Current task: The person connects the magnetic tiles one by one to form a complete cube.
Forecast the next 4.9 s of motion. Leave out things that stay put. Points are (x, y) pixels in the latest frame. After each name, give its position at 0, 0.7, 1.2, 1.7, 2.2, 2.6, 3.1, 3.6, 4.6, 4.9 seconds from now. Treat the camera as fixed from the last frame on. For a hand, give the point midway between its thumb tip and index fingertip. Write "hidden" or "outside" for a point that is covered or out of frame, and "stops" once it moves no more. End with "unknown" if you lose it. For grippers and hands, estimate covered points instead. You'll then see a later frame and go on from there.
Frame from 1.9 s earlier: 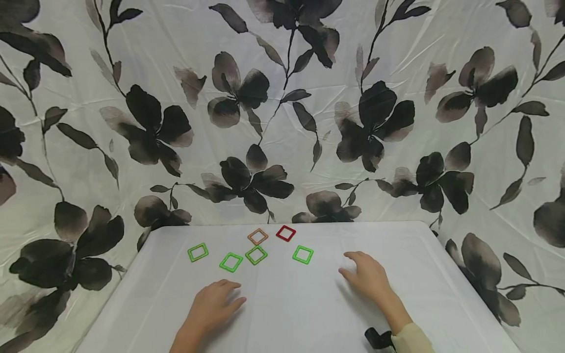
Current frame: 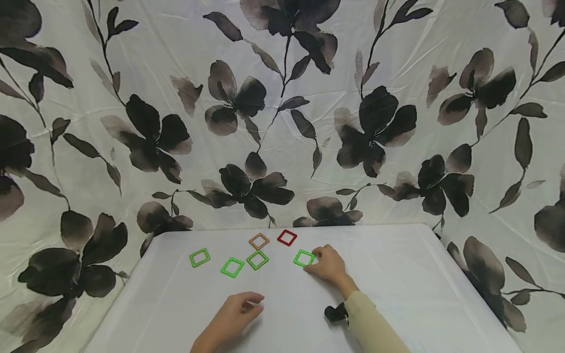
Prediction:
bright green square magnetic tile: (304, 259) (304, 271) (305, 281) (308, 286) (310, 286) (310, 288) stops
left hand: (257, 302) (251, 300) (252, 298) (254, 297) (253, 297) (253, 296) (255, 298) (263, 293) (275, 255) (273, 243)
right hand: (301, 260) (300, 269) (302, 279) (305, 284) (306, 284) stops

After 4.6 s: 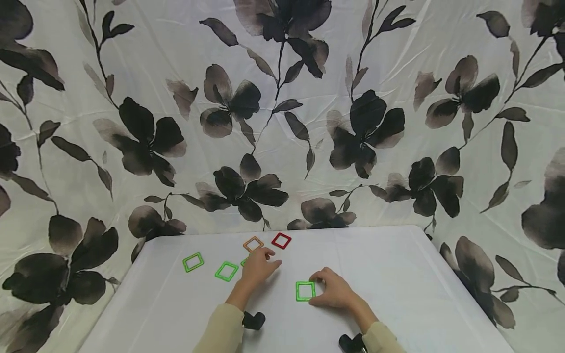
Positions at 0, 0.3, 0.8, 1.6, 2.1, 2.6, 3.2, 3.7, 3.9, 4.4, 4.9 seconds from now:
red square magnetic tile: (281, 240) (281, 240) (282, 241) (282, 241) (283, 240) (280, 239) (285, 238) (290, 244) (293, 247) (301, 256) (301, 266)
left hand: (270, 256) (267, 245) (269, 240) (272, 241) (272, 242) (269, 239) (272, 232) (278, 240) (280, 242) (288, 251) (288, 260)

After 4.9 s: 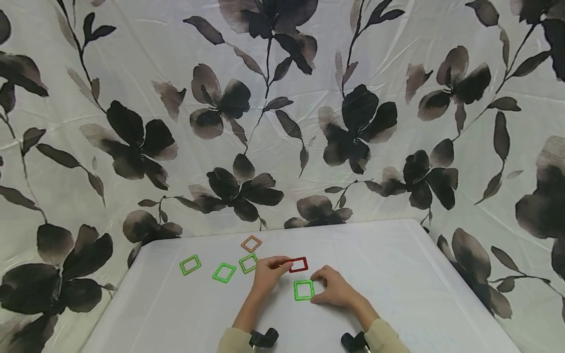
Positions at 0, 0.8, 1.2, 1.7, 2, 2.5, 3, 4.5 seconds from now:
red square magnetic tile: (298, 265) (302, 268) (302, 273) (302, 275) stops
left hand: (284, 259) (289, 263) (289, 266) (289, 268) (290, 268) (290, 270) (290, 270) (286, 274)

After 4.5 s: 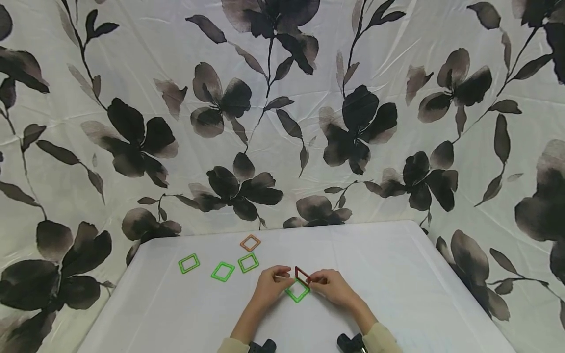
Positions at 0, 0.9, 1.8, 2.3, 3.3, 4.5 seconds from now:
left hand: (285, 274) (286, 284) (287, 287) (286, 287) (287, 287) (236, 261)

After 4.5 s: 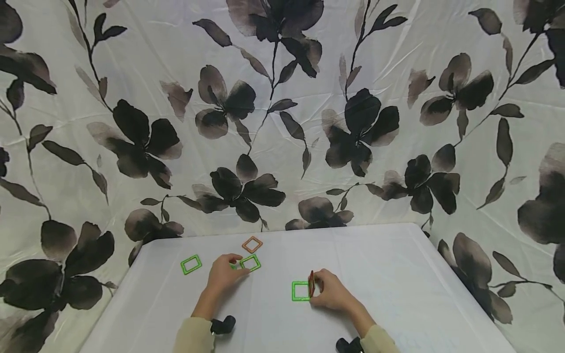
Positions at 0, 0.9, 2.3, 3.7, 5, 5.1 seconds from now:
darker green square magnetic tile: (251, 264) (250, 264) (267, 266) (294, 275) (300, 277) (300, 277)
left hand: (238, 262) (239, 263) (256, 260) (282, 269) (289, 270) (288, 270)

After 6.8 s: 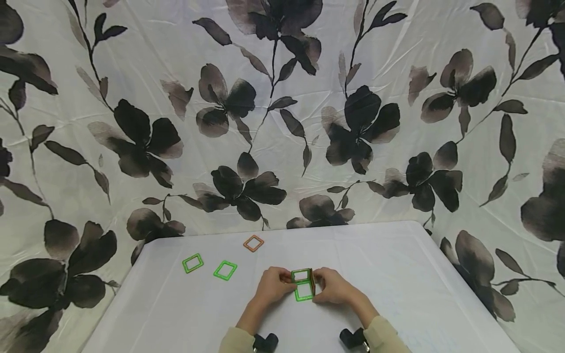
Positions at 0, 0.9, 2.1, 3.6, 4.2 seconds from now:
red square magnetic tile: (313, 282) (310, 286) (306, 295) (302, 299) (301, 300)
darker green square magnetic tile: (301, 276) (302, 276) (304, 281) (305, 287) (305, 286)
left hand: (287, 280) (257, 285) (235, 298) (240, 242) (243, 243)

